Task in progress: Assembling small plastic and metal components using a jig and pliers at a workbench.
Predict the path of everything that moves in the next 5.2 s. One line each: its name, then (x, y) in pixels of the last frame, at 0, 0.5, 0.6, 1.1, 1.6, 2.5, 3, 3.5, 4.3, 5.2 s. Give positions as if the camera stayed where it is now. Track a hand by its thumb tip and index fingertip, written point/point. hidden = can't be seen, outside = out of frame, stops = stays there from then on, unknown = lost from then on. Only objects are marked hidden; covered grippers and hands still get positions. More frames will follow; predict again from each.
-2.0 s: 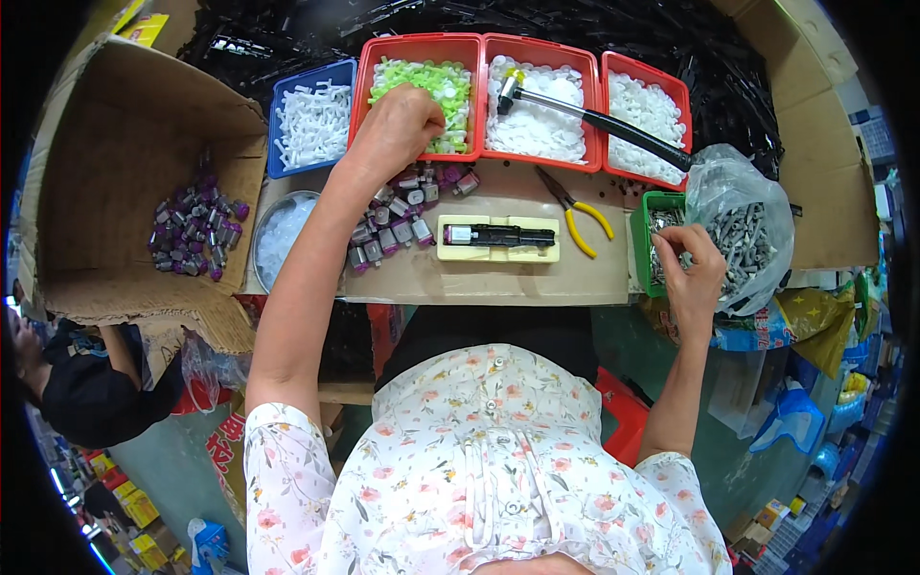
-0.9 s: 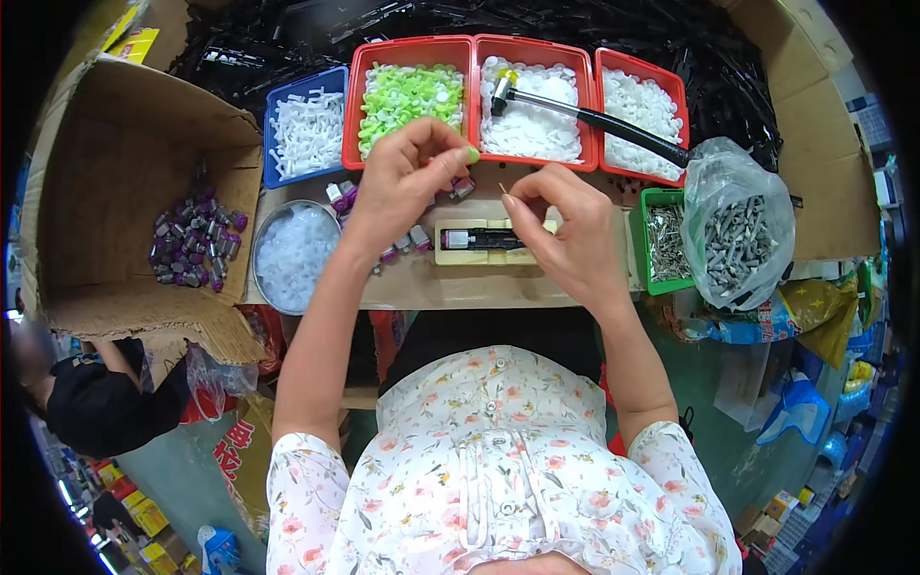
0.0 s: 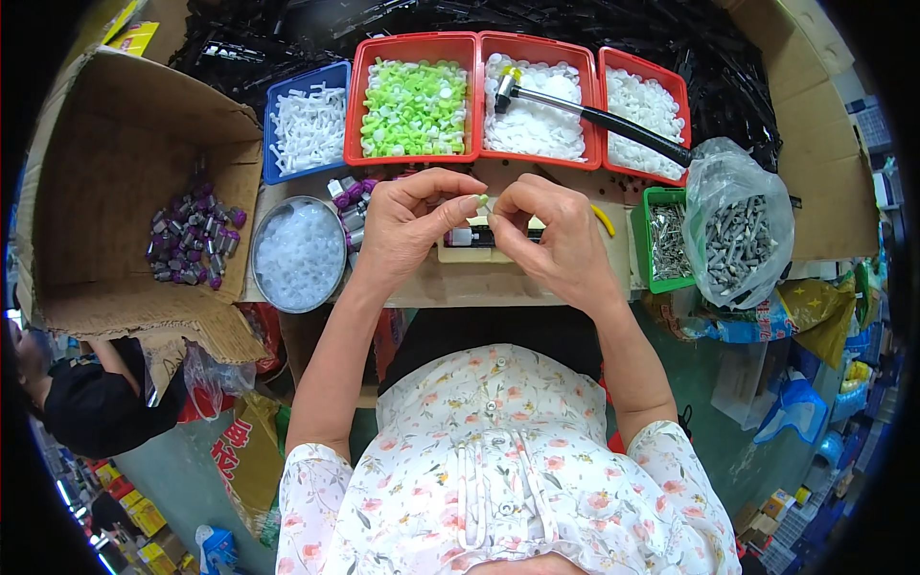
small green plastic gear: (482, 201) (487, 210) (487, 208) (483, 225) (477, 223) (481, 251) (479, 243) (477, 236) hidden (482, 236)
thin metal axle pin: (489, 208) (489, 219) (490, 219) (489, 224) (488, 229) hidden hidden hidden hidden hidden
left hand: (470, 203)/(477, 186) (472, 203)/(479, 191) (473, 202)/(480, 190) (472, 216)/(477, 202) (458, 219)/(465, 212) (489, 266)/(485, 232) (479, 267)/(478, 245) (484, 268)/(485, 244) (510, 206)/(506, 188) (549, 131)/(540, 125)
right hand: (500, 220)/(507, 216) (502, 227)/(509, 223) (502, 227)/(509, 224) (497, 231)/(505, 228) (494, 244)/(504, 230) (501, 250)/(498, 238) (499, 238)/(497, 226) (499, 238)/(495, 227) (670, 229)/(671, 224) (663, 226)/(661, 216)

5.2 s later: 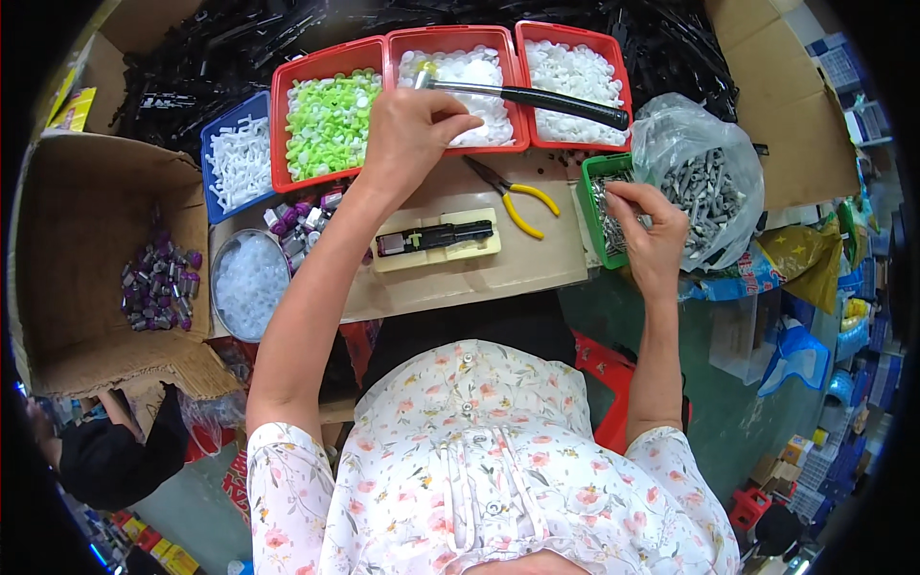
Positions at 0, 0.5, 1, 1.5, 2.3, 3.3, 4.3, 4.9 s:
small white plastic gear: hidden (447, 128) (464, 159) (457, 194) (450, 215) hidden hidden hidden
thin metal axle pin: hidden (473, 155) (468, 165) (459, 189) (452, 206) hidden hidden hidden
left hand: (472, 119)/(463, 116) (440, 125)/(445, 127) (456, 156)/(462, 157) (442, 191)/(452, 190) (437, 222)/(446, 220) (422, 286)/(430, 255) (427, 276)/(431, 251) (430, 267)/(430, 250)
right hand: (612, 197)/(610, 186) (482, 162)/(483, 149) (479, 165)/(477, 154) (463, 181)/(457, 180) (468, 221)/(465, 209) (448, 243)/(443, 233) (450, 248)/(443, 238) (452, 251)/(439, 236)

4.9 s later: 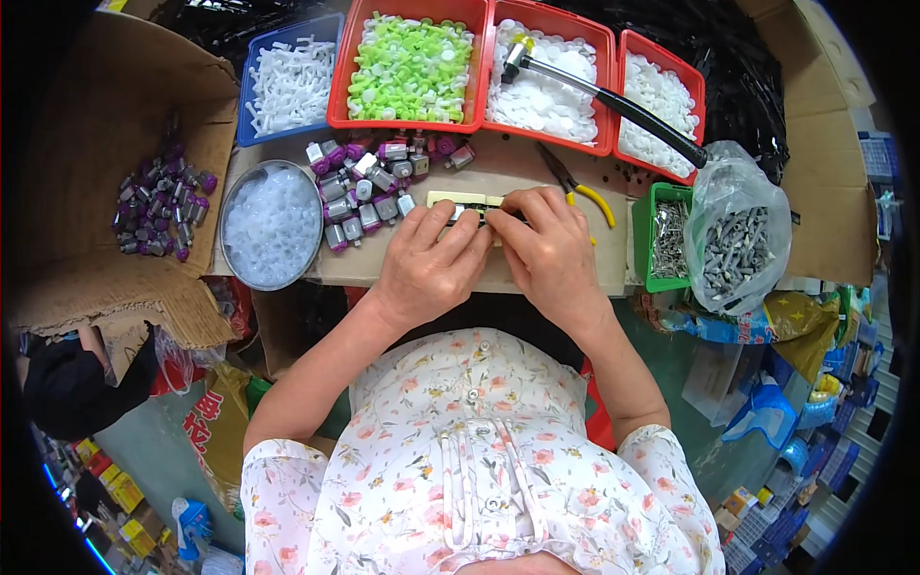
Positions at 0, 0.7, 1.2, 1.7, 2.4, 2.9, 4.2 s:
small white stepped gear: hidden hidden hidden hidden hidden (612, 202) (570, 237)
thin metal axle pin: hidden hidden hidden hidden (676, 224) (618, 206) (572, 225)
left hand: (475, 246)/(483, 229) (530, 233)/(537, 215) (608, 143)/(615, 138) (613, 145)/(617, 138) (630, 146)/(624, 135) (612, 187)/(602, 196) (567, 220)/(574, 227)
right hand: (504, 235)/(497, 217) (668, 241)/(670, 232) (665, 234)/(672, 234) (667, 235)/(672, 232) (673, 228)/(674, 224) (622, 213)/(633, 206) (584, 245)/(592, 232)

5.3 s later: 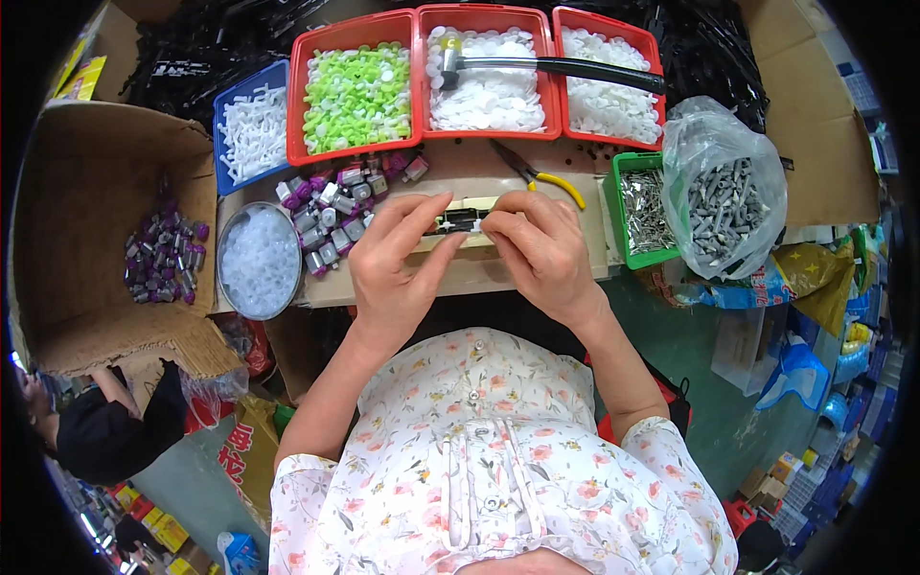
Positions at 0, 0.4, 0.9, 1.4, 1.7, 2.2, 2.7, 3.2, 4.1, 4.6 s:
small white stepped gear: (477, 226) (456, 224) (464, 224) (507, 187) (495, 181) hidden hidden hidden hidden (487, 189)
thin metal axle pin: (477, 217) (471, 216) (464, 214) (484, 188) (495, 174) hidden hidden hidden hidden (481, 193)
left hand: (453, 237)/(450, 195) (437, 260)/(443, 235) (436, 262)/(445, 234) (437, 254)/(438, 233) (434, 255)/(436, 235) (430, 257)/(432, 237) (430, 260)/(434, 238) (436, 268)/(445, 241) stops
right hand: (495, 233)/(493, 224) (474, 230)/(469, 221) (484, 231)/(477, 221) (524, 196)/(520, 187) (511, 184)/(506, 174) (485, 210)/(481, 198) (462, 235)/(463, 225) (467, 238)/(460, 225) (495, 211)/(481, 193) (499, 182)/(500, 174)

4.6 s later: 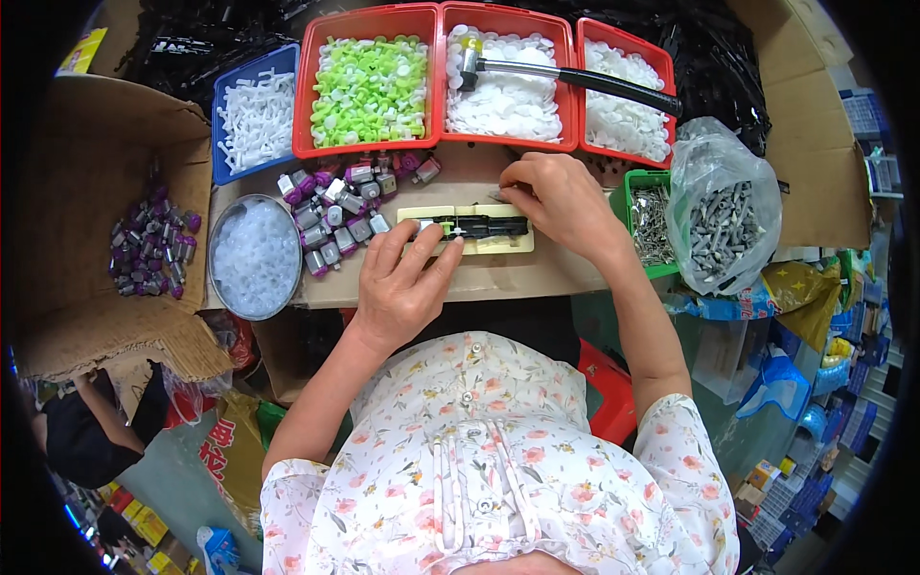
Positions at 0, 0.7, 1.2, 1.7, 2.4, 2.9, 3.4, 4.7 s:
small white stepped gear: (497, 194) (477, 249) (472, 247) (471, 226) (468, 230) hidden hidden hidden
thin metal axle pin: (492, 197) hidden hidden (476, 214) hidden hidden hidden hidden
left hand: (439, 264)/(453, 243) (469, 259)/(460, 216) (468, 260)/(467, 229) (453, 266)/(451, 236) (459, 261)/(466, 238) (455, 261)/(459, 241) (451, 256)/(457, 237) (275, 124)/(269, 117)
right hand: (510, 188)/(511, 180) (490, 250)/(483, 237) (493, 255)/(487, 240) (485, 237)/(482, 226) (491, 237)/(480, 219) (486, 255)/(472, 227) (681, 236)/(678, 215) (715, 245)/(721, 234)

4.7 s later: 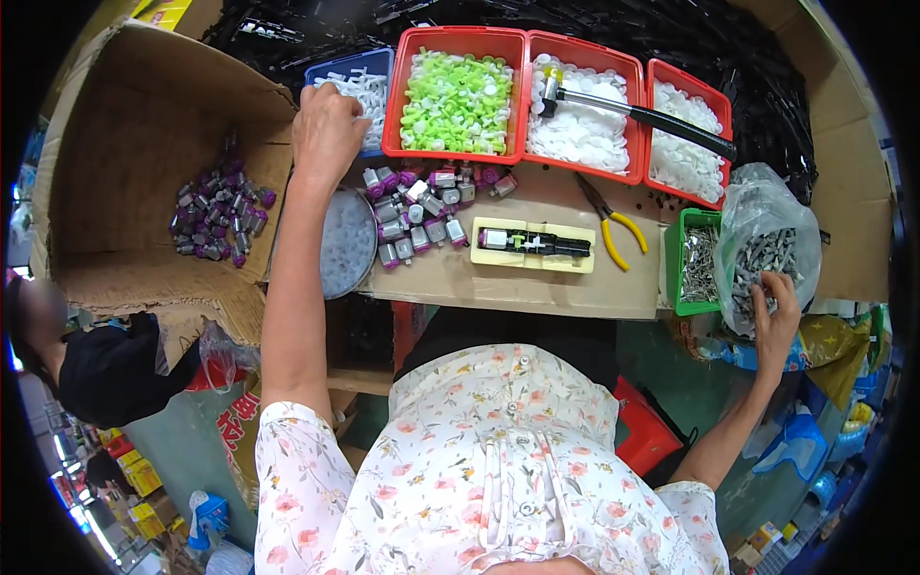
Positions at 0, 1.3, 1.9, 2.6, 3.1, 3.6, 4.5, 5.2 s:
gray plastic shaft piece: hidden (732, 254) (719, 247) (635, 247) (520, 257) (534, 260) (535, 262) (517, 262)
small white plastic rod: hidden (301, 161) hidden hidden (488, 254) (492, 250) (501, 243) hidden
left hand: (360, 121)/(355, 112) (312, 168)/(306, 144) (305, 236)/(307, 222) (339, 236)/(337, 214) (467, 255)/(466, 232) unknown
right hand: (757, 289)/(763, 279) (735, 263)/(739, 249) (722, 256)/(726, 242) (640, 258)/(642, 239) (529, 272)/(527, 251) (541, 281)/(542, 256) (540, 287)/(542, 243) (607, 297)/(630, 241)

